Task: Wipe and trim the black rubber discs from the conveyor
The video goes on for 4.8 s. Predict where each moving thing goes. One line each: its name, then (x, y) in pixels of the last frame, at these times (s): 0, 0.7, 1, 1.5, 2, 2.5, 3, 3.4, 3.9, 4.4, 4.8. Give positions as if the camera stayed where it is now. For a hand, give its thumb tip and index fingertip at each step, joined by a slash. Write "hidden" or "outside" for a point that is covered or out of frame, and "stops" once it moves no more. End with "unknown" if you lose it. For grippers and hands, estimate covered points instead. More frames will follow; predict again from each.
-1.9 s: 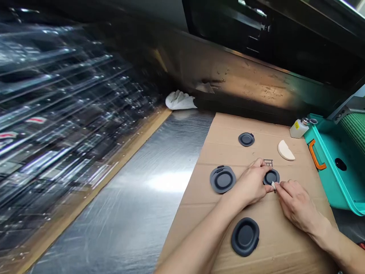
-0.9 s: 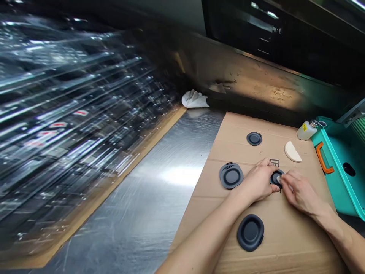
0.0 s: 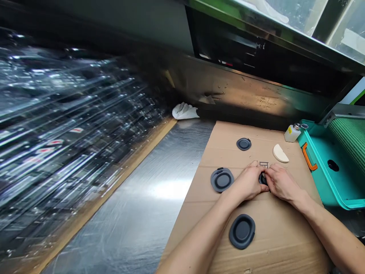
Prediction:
black rubber disc: (263, 178) (268, 179) (267, 179) (268, 180) (267, 179) (268, 177) (266, 177) (265, 176) (308, 181) (306, 180) (272, 175)
cream half-round sponge: (280, 154) (280, 154) (280, 154) (280, 154) (280, 154) (274, 158) (272, 173) (268, 164) (310, 163) (347, 193) (278, 167)
white wiping cloth: (269, 179) (270, 175) (290, 167) (279, 177) (291, 193) (300, 208) stops
left hand: (268, 188)/(269, 175) (269, 190)/(270, 174) (270, 191)/(270, 172) (268, 190)/(270, 169) (268, 190)/(270, 169) (269, 187)/(265, 169) (265, 186)/(264, 169) (264, 184)/(264, 170) (278, 187)/(277, 168) (305, 185)/(310, 174) (274, 182)/(275, 158)
right hand: (270, 177)/(267, 180) (268, 178)/(269, 184) (287, 171)/(288, 175) (281, 174)/(277, 175) (290, 188)/(289, 192) (274, 170)/(272, 170) (276, 186)/(267, 177) (274, 182)/(267, 172) (312, 173)/(310, 163) (352, 200)/(347, 193) (283, 172)/(281, 164)

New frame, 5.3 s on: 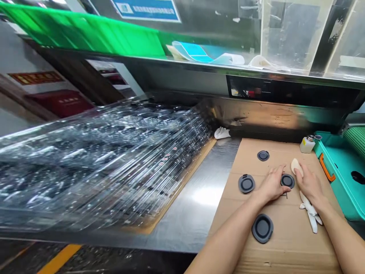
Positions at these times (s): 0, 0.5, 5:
black rubber disc: (287, 181) (252, 185) hidden
cream half-round sponge: (296, 166) (300, 175) (301, 174)
left hand: (292, 191)/(289, 165) (247, 193)/(263, 169) outside/(270, 267)
right hand: (298, 171)/(300, 166) (303, 173)/(301, 173) outside

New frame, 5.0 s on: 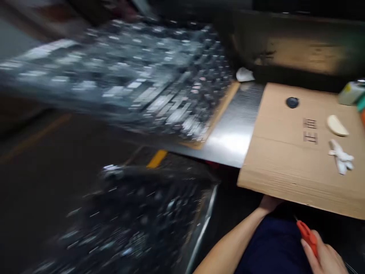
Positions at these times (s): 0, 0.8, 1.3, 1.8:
red-handled trimming tool: (307, 235) (307, 225) (308, 228) (310, 232)
right hand: (309, 245)/(308, 240) (303, 233)/(303, 229) unknown

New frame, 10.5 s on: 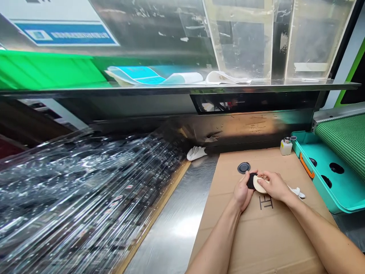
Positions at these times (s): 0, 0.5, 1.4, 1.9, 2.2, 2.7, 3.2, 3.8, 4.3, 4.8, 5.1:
black rubber disc: (252, 181) (253, 182) (252, 181) (252, 180) (251, 178) (245, 179) (247, 178) (259, 186) (256, 185) (261, 189) (261, 189)
cream half-round sponge: (259, 184) (259, 172) (259, 170) (270, 168) (270, 169) (269, 170) (267, 177) hidden hidden hidden hidden
white wiping cloth: (298, 193) (298, 193) (298, 193) (298, 193) (298, 193) (298, 193) (298, 193) (263, 183) (261, 176) stops
left hand: (249, 170)/(256, 170) (250, 171)/(258, 172) (249, 172)/(258, 171) (247, 173)/(256, 169) (245, 172)/(253, 168) (238, 173)/(251, 172) (237, 167)/(250, 167) (253, 171)/(263, 179) (252, 171)/(261, 182) (258, 174)/(264, 190) (259, 175)/(265, 191)
right hand: (258, 180)/(256, 178) (259, 176)/(258, 173) (256, 179)/(259, 175) (272, 166)/(274, 164) (272, 167)/(274, 165) (270, 168)/(272, 167) (276, 168)/(280, 166) (260, 174)/(258, 175) (261, 177)/(260, 179) (263, 181)/(262, 184) (264, 182)/(263, 186)

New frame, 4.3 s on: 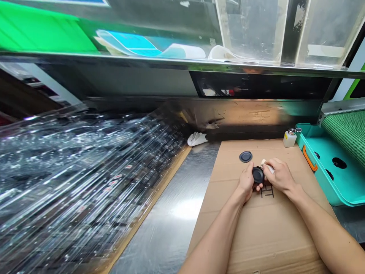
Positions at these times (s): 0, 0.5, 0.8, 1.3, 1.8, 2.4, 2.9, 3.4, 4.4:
black rubber disc: (258, 175) (262, 179) (263, 179) (258, 175) (249, 170) (248, 172) (251, 171) (256, 168) hidden
cream half-round sponge: hidden hidden hidden hidden (267, 166) (254, 169) (266, 162) (269, 163) (250, 170)
white wiping cloth: (266, 165) (266, 165) (267, 165) (269, 167) (295, 175) stops
left hand: (255, 160)/(263, 172) (261, 164)/(266, 180) (262, 164)/(267, 181) (254, 164)/(264, 171) (246, 163)/(257, 162) (248, 161)/(256, 158) (245, 161)/(255, 159) (264, 172)/(250, 154) (245, 161)/(254, 159)
right hand: (265, 166)/(263, 169) (266, 171)/(265, 174) (266, 172)/(265, 176) (272, 164)/(270, 168) (270, 168)/(270, 162) (253, 178)/(249, 172) (264, 169)/(262, 166) (269, 169)/(269, 167) (252, 180)/(246, 175)

